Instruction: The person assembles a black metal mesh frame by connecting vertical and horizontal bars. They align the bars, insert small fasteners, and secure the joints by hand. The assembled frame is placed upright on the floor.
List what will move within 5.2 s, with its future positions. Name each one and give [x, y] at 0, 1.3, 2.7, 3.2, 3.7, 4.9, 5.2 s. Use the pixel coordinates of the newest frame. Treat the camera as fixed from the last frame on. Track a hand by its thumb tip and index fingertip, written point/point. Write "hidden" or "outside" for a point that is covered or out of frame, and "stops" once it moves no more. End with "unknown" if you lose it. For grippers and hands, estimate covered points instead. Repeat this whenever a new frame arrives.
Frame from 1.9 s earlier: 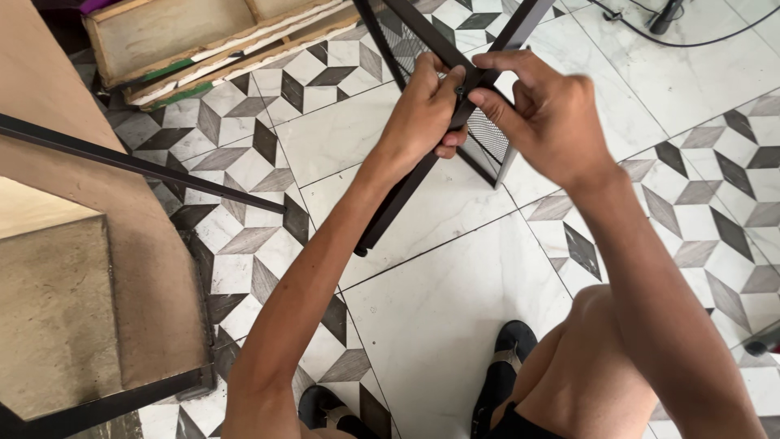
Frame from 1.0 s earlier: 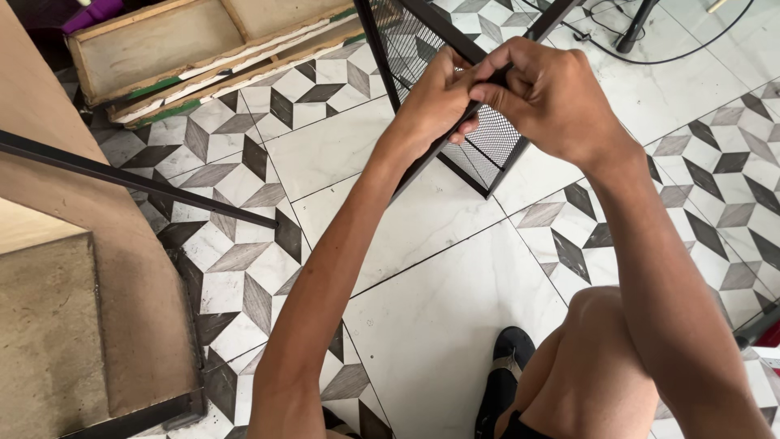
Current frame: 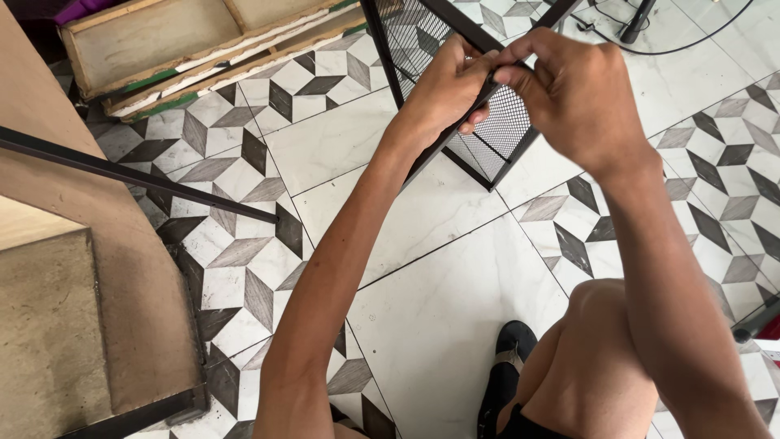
black metal square bar: [480, 100] [468, 100] [451, 99] [402, 90] [371, 83] outside outside
black metal mesh panel: [456, 80] [452, 74] [465, 90] [454, 93] [456, 101] [60, 153] [47, 163]
silver hex key: hidden [527, 33] hidden [526, 66] [537, 49] [82, 59] hidden
left hand: [494, 54]/[489, 59] [479, 57]/[477, 65] [458, 61]/[458, 75] [392, 53]/[412, 85] [360, 47]/[398, 59] outside outside
right hand: [501, 74]/[509, 63] [484, 78]/[480, 64] [484, 132]/[524, 110] [508, 104]/[514, 110] [520, 83]/[521, 105] [39, 95]/[83, 108] outside

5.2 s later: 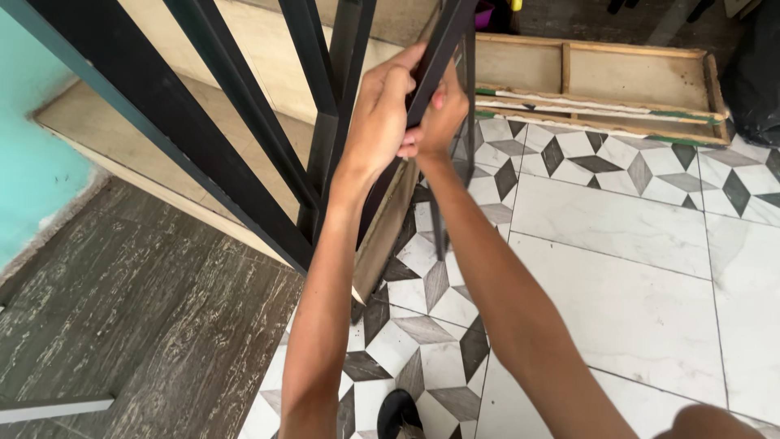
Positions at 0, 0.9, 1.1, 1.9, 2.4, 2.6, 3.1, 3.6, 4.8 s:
black metal square bar: [424, 90] [435, 89] [441, 88] [580, 157] [757, 264] [774, 279] outside outside [763, 293]
black metal mesh panel: [461, 122] [452, 138] [453, 139] [415, 123] stops
left hand: [403, 72]/[441, 32] [417, 66]/[455, 29] [422, 71]/[463, 33] [547, 163]/[593, 146] [669, 264]/[653, 258] [683, 275]/[675, 262] [703, 277]/[707, 268] [714, 282]/[709, 270] [720, 255]/[684, 247]
right hand: [425, 70]/[427, 68] [406, 105]/[407, 100] [411, 107]/[409, 102] [737, 86]/[665, 115] outside outside outside outside outside

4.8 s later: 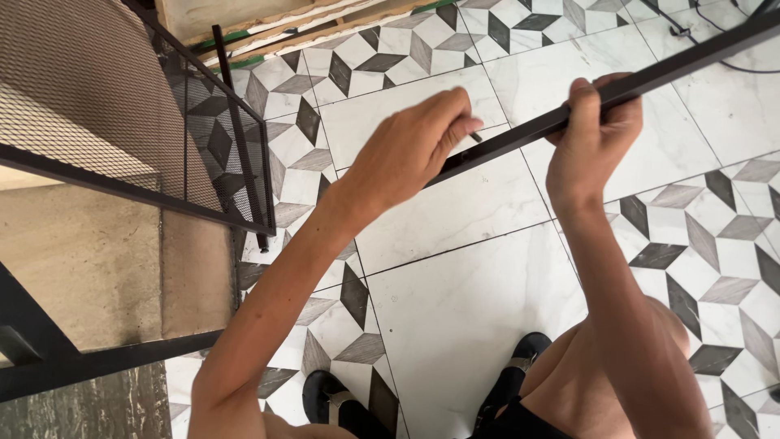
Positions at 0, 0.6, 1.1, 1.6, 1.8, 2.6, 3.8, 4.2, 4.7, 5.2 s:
black metal square bar: [542, 124] [551, 107] [534, 101] [532, 102] [535, 102] [529, 104] [538, 102] stops
small black screw: [475, 135] [480, 127] [465, 115] hidden hidden hidden hidden hidden [466, 112] hidden
silver hex key: hidden [627, 52] [618, 55] [610, 58] [606, 59] hidden hidden hidden hidden hidden
left hand: [483, 120]/[458, 124] [476, 137]/[472, 123] [450, 129]/[456, 123] [445, 130]/[455, 117] [448, 126]/[468, 103] [464, 127]/[453, 124] [473, 128]/[460, 116] [451, 121]/[480, 108] [461, 112]/[468, 98] [462, 116]/[487, 102]
right hand: [583, 84]/[588, 95] [639, 57]/[630, 87] [609, 67]/[601, 89] [587, 73]/[589, 87] [585, 74]/[588, 87] [594, 69]/[591, 89] [590, 68]/[593, 91] [603, 62]/[600, 86] [602, 62]/[600, 88] [612, 59]/[607, 81]

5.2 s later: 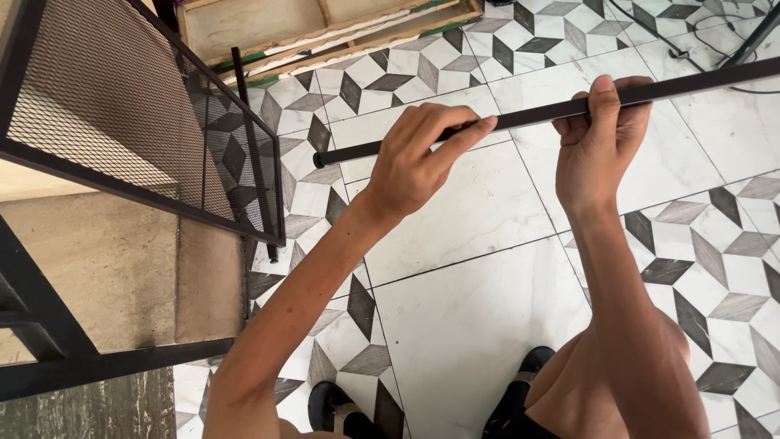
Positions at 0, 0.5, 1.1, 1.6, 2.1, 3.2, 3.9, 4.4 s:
black metal square bar: [542, 115] [539, 107] [509, 65] [508, 77] [480, 78] outside [217, 1] [322, 55]
black metal mesh panel: [151, 132] [151, 132] [151, 132] [151, 132] [151, 132] [127, 134] [347, 119] [337, 157]
left hand: [466, 131]/[490, 118] [472, 119]/[472, 108] [441, 68]/[442, 74] [439, 82]/[437, 91] [429, 88]/[436, 121] outside [204, 16]/outside [298, 80]/[332, 63]
right hand: [609, 81]/[606, 101] [599, 72]/[599, 96] [549, 6]/[567, 36] [526, 34]/[536, 56] outside/[544, 34] [107, 35]/[146, 57] [444, 6]/[454, 10] [373, 75]/[388, 75]

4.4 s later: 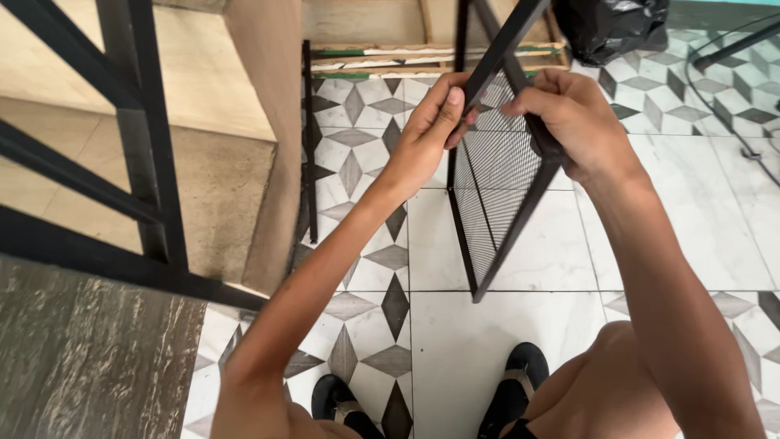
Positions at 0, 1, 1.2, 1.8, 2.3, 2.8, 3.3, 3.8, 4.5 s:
black metal square bar: [483, 73] [454, 100] [446, 112] [432, 88] [463, 120] [481, 133] [474, 132] [467, 123] [435, 77]
black metal mesh panel: [500, 165] [434, 187] [425, 183] [445, 170] [475, 217] [478, 227] [478, 227] [474, 225] [474, 218]
silver hex key: hidden hidden hidden [487, 82] [495, 116] [503, 152] [510, 163] hidden hidden
left hand: [457, 90]/[484, 82] [397, 142]/[422, 155] [392, 136]/[404, 136] [379, 121]/[389, 148] [398, 139]/[394, 151] [420, 146]/[408, 154] [419, 143]/[404, 146] [414, 139]/[405, 137] [403, 93]/[392, 98]
right hand: [515, 101]/[527, 104] [454, 89]/[459, 91] [455, 83]/[468, 95] [437, 115]/[471, 126] [456, 150]/[486, 166] [518, 98]/[516, 147] [521, 111]/[493, 149] [486, 205]/[512, 195] [467, 176]/[492, 190]

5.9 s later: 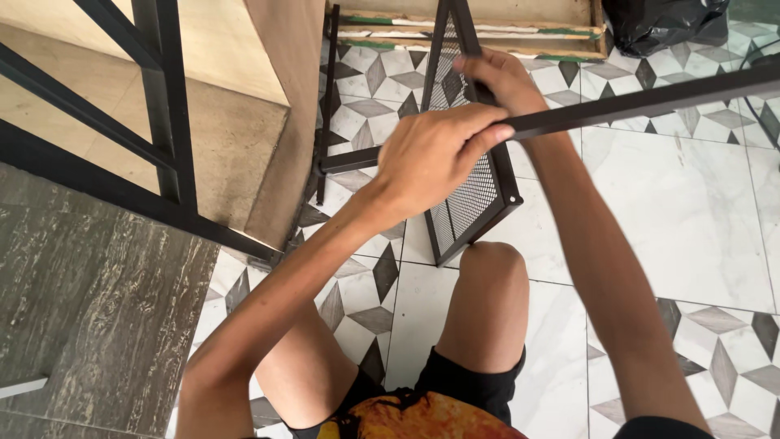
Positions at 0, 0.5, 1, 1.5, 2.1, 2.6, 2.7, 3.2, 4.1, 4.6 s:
black metal square bar: [567, 117] [393, 9] [413, 66] [558, 141] [586, 171] [602, 174] [607, 172] [623, 173] [622, 174] [630, 172]
black metal mesh panel: [463, 146] [480, 148] [447, 167] [473, 135] [486, 132] [493, 128] [493, 128] [504, 130] [511, 121] [513, 114]
silver hex key: hidden hidden hidden [484, 40] [501, 41] [553, 118] [558, 120] [585, 128] [648, 146] [645, 144]
left hand: [507, 131]/[503, 119] [368, 21]/[371, 16] [380, 90]/[381, 77] [479, 154]/[478, 137] [524, 174]/[521, 167] [538, 175]/[535, 167] [545, 175]/[541, 164] [554, 174]/[550, 161] [575, 178]/[563, 164] [563, 185]/[564, 160]
right hand: [463, 65]/[467, 77] [511, 115]/[514, 85] [466, 121]/[446, 108] [495, 91]/[475, 83] [491, 82]/[489, 77] [544, 141]/[543, 120] [537, 188]/[542, 164] [516, 195]/[536, 189] [674, 146]/[670, 176] [666, 149]/[669, 177]

